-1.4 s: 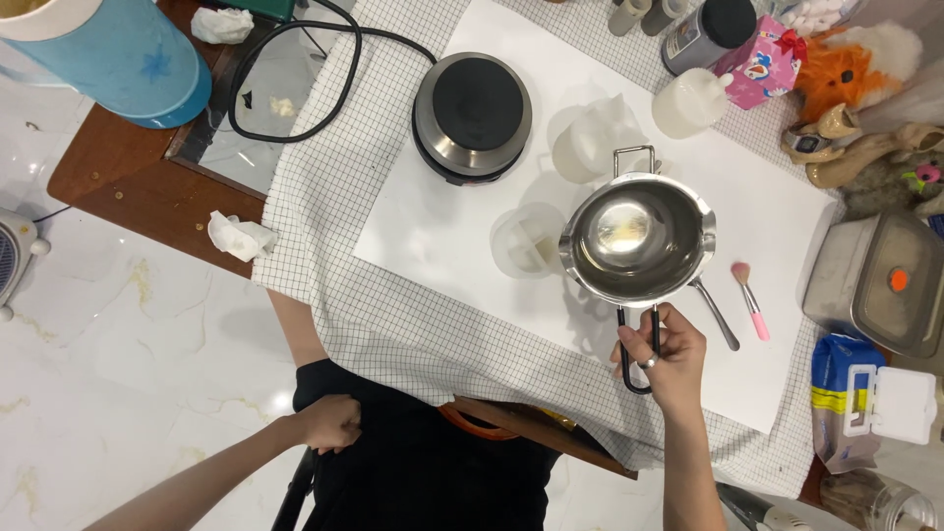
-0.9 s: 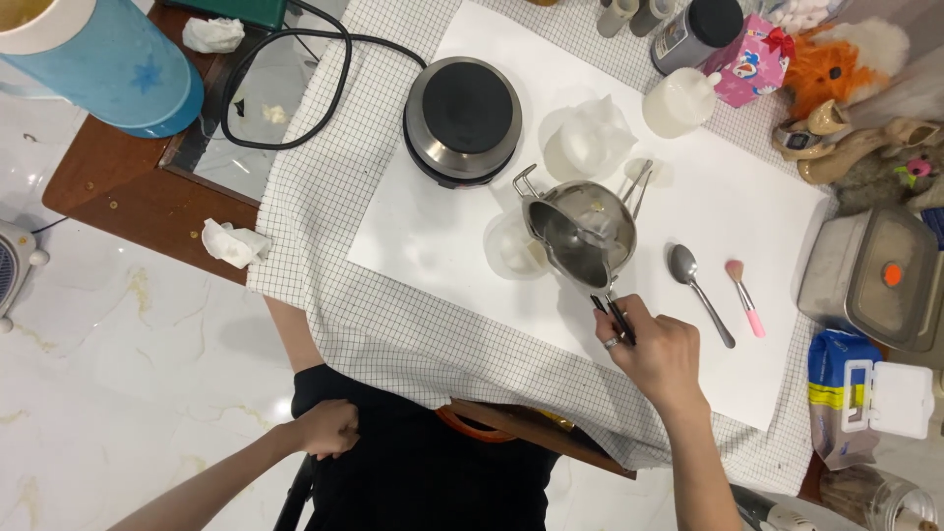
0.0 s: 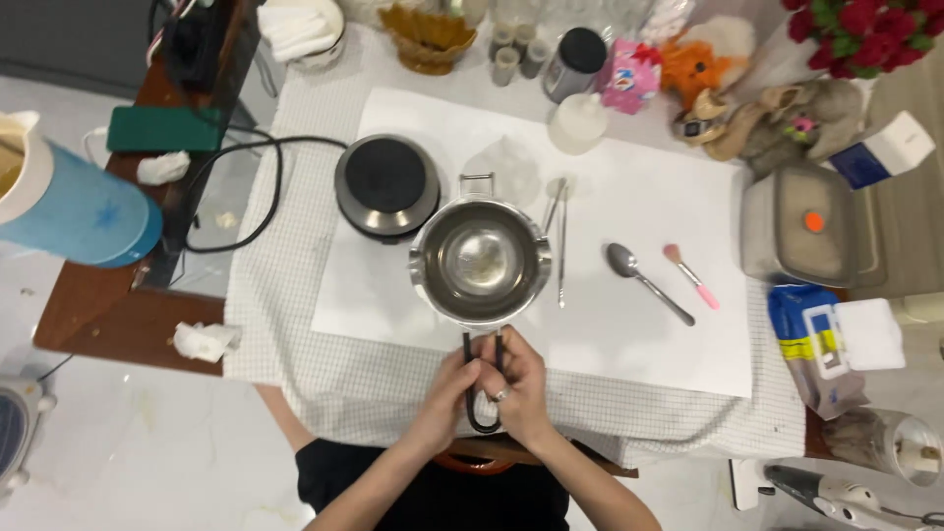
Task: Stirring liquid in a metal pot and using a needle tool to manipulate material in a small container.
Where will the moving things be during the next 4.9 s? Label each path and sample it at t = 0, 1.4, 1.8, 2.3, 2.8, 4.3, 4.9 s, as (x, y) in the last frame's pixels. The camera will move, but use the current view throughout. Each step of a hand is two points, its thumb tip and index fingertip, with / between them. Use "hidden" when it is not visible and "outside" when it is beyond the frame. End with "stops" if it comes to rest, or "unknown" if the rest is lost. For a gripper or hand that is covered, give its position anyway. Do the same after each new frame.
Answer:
steel melting pot with black handle: (479, 265) (470, 303) (489, 307) (462, 297) (458, 302) (457, 302) (475, 317)
thin metal needle tool: (549, 221) (659, 201) (641, 344) (507, 417) (506, 407) (510, 407) (656, 316)
left hand: (481, 364)/(501, 352) (461, 374)/(483, 376) (486, 380)/(496, 383) (499, 397)/(489, 384) (501, 399)/(487, 380) (507, 398)/(485, 376) (459, 406)/(458, 418)
right hand: (476, 363)/(493, 368) (649, 222)/(657, 217) (630, 336)/(627, 322) (483, 415)/(479, 413) (482, 409)/(474, 409) (488, 404)/(480, 404) (664, 320)/(640, 310)

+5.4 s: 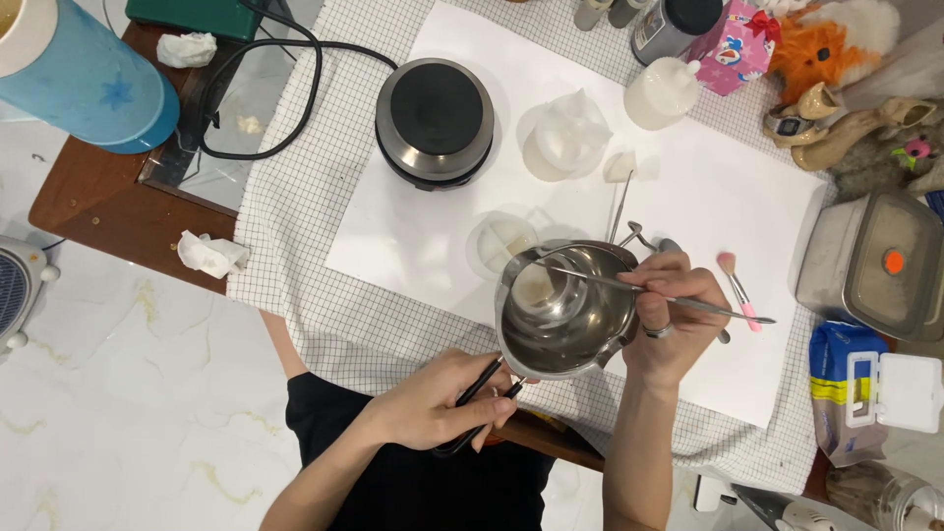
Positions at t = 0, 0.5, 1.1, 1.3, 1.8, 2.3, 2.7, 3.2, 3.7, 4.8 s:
steel melting pot with black handle: (566, 310) (565, 306) (565, 313) (563, 313) (565, 314) (567, 311) (558, 292) (558, 294) (555, 293) (551, 290)
thin metal needle tool: (659, 295) (645, 293) (629, 293) (626, 293) (628, 293) (665, 323) (551, 396) (533, 382) stops
left hand: (515, 404)/(511, 405) (514, 400)/(534, 390) (514, 402)/(505, 408) (513, 402)/(526, 400) (512, 404)/(526, 399) (513, 397)/(496, 405) (515, 387)/(509, 398) (512, 393)/(520, 391) (509, 393)/(518, 389) (509, 385)/(515, 374)
right hand: (648, 297)/(656, 294) (631, 296)/(638, 293) (624, 286)/(631, 296) (622, 285)/(629, 297) (626, 289)/(631, 297) (665, 319)/(673, 338) (531, 413)/(535, 388) (510, 396)/(522, 380) (537, 386)/(522, 365) (522, 377)/(522, 368)

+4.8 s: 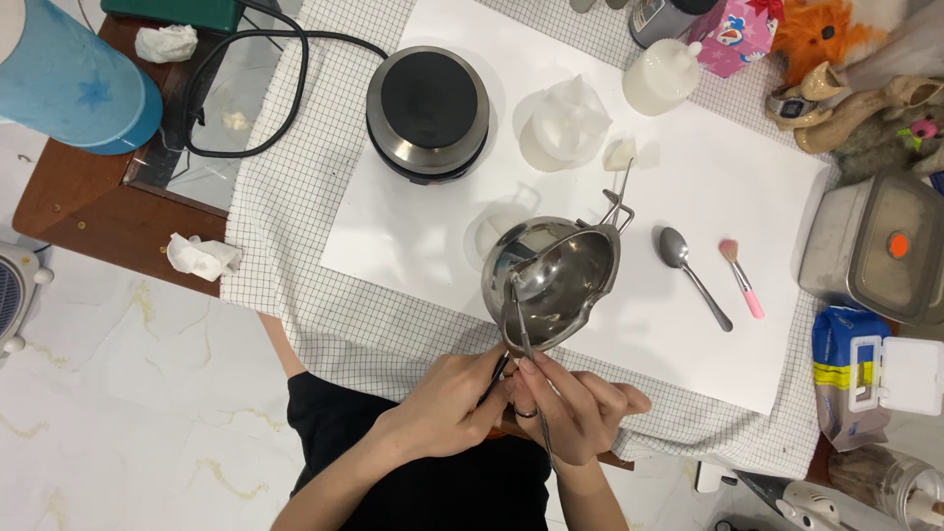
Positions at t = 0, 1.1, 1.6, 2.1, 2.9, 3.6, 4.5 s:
steel melting pot with black handle: (550, 285) (546, 285) (546, 285) (545, 284) (553, 294) (553, 295) (560, 322)
thin metal needle tool: (533, 376) (538, 377) (528, 379) (540, 385) (535, 384) (523, 377) (727, 341)
left hand: (510, 384)/(515, 371) (510, 382)/(514, 372) (512, 384)/(512, 377) (511, 381)/(508, 396) (516, 387)/(521, 397) (516, 390)/(516, 398) (485, 405)/(529, 400)
right hand: (523, 376)/(522, 366) (529, 379)/(530, 367) (518, 379)/(520, 368) (535, 379)/(532, 368) (529, 368)/(523, 361) (513, 373)/(511, 358) (716, 341)/(712, 330)

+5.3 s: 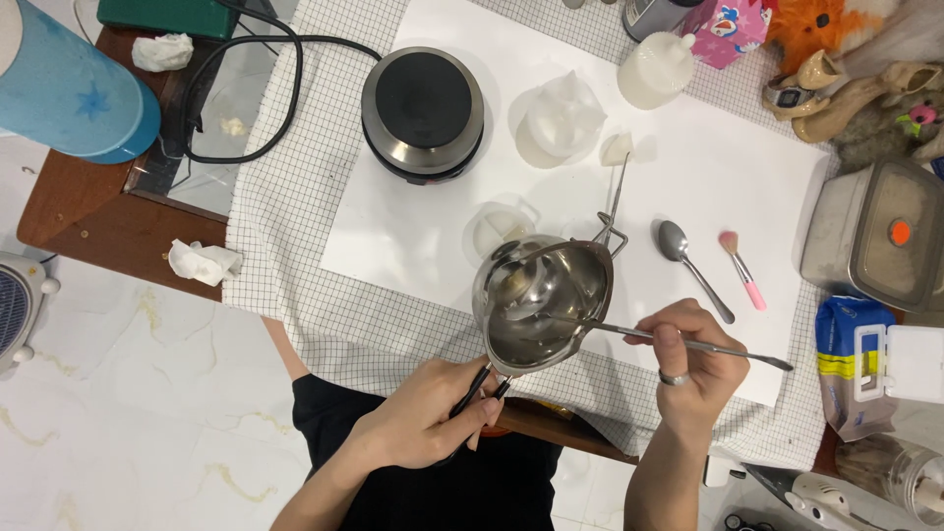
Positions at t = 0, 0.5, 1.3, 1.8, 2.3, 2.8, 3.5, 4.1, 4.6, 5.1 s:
thin metal needle tool: (671, 341) (661, 362) (648, 374) (639, 383) (633, 387) (647, 399) (625, 361) (622, 359) (612, 360) (611, 362)
left hand: (500, 401)/(486, 407) (500, 401)/(496, 398) (504, 398)/(499, 401) (502, 397)/(496, 400) (503, 395)/(503, 390) (501, 397)/(500, 397) (496, 393)/(495, 398) (500, 395)/(495, 395) stops
right hand: (661, 322)/(647, 331) (660, 349)/(640, 355) (652, 365)/(632, 372) (641, 373)/(621, 379) (631, 383)/(612, 380) (631, 409)/(629, 390) (639, 354)/(611, 360) (627, 353)/(614, 349) (618, 358)/(606, 353) (615, 357)/(601, 356)

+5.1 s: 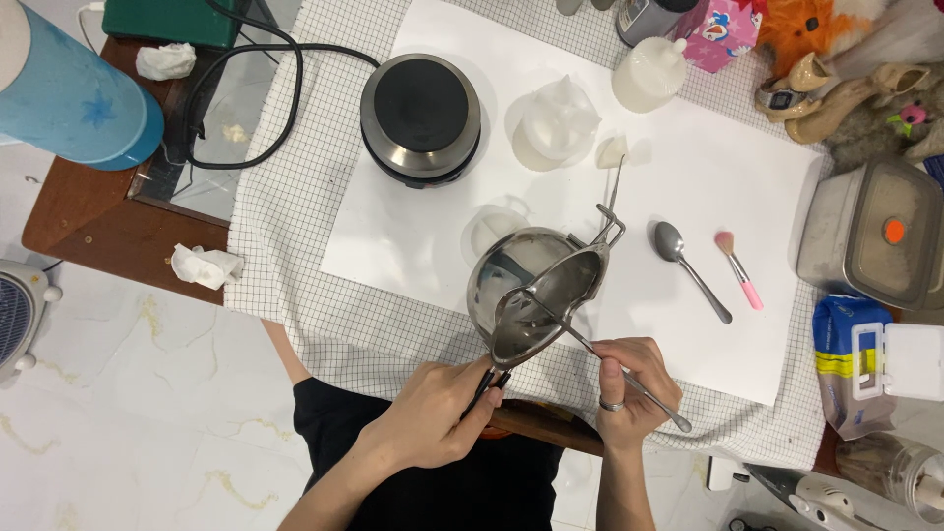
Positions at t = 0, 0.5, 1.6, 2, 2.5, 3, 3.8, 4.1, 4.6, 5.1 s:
steel melting pot with black handle: (535, 296) (535, 296) (535, 297) (536, 297) (533, 295) (536, 294) (533, 293) (532, 293) (515, 292) (346, 258)
thin metal needle tool: (608, 360) (610, 362) (610, 359) (611, 359) (613, 359) (616, 359) (619, 353) (617, 353) (651, 348) (603, 315)
left hand: (498, 392)/(491, 389) (497, 394)/(495, 385) (496, 391)/(494, 385) (497, 393)/(491, 387) (496, 389)/(494, 377) (497, 388)/(494, 379) (494, 389)/(493, 376) (492, 388)/(492, 381) (482, 387)/(476, 390) (364, 354)/(383, 332)
right hand: (611, 355)/(597, 354) (609, 356)/(609, 357) (610, 351)/(608, 355) (609, 351)/(607, 356) (611, 350)/(609, 357) (611, 348)/(612, 354) (618, 350)/(611, 348) (614, 347)/(611, 347) (676, 343)/(662, 365) (621, 323)/(618, 324)

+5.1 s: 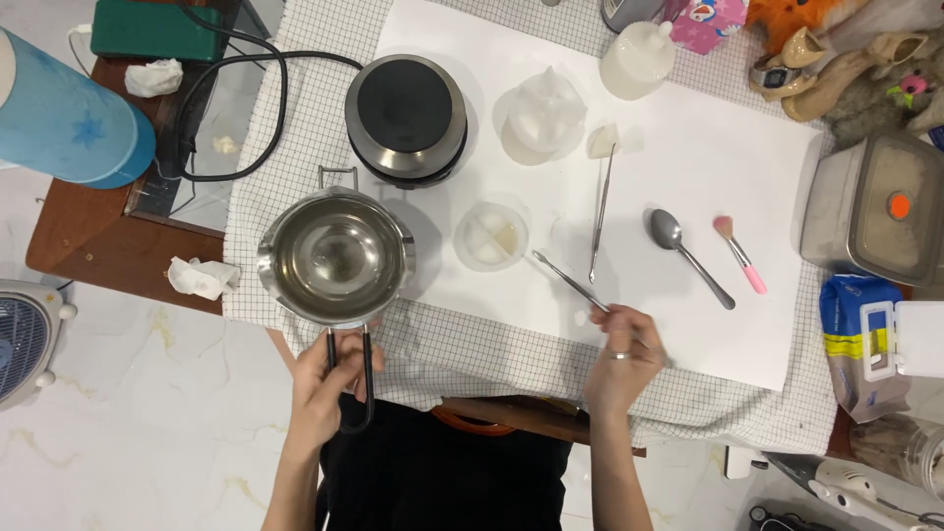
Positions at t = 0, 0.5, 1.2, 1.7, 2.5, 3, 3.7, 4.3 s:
steel melting pot with black handle: (336, 260) (367, 250) stops
thin metal needle tool: (597, 304) (570, 293) (556, 285) (553, 283) (556, 279) (559, 279) (583, 277) (551, 277)
left hand: (358, 354)/(376, 331) (379, 336)/(395, 307) (393, 340)/(406, 305) (391, 337)/(409, 309) (328, 325)/(344, 336) (338, 328)/(351, 340) (341, 328)/(354, 341) (350, 329)/(364, 344)
right hand: (616, 312)/(613, 312) (570, 294)/(567, 289) (553, 280)/(550, 279) (550, 278)/(547, 277) (554, 271)/(548, 274) (559, 268)/(551, 273) (590, 267)/(575, 274) (548, 269)/(543, 277)

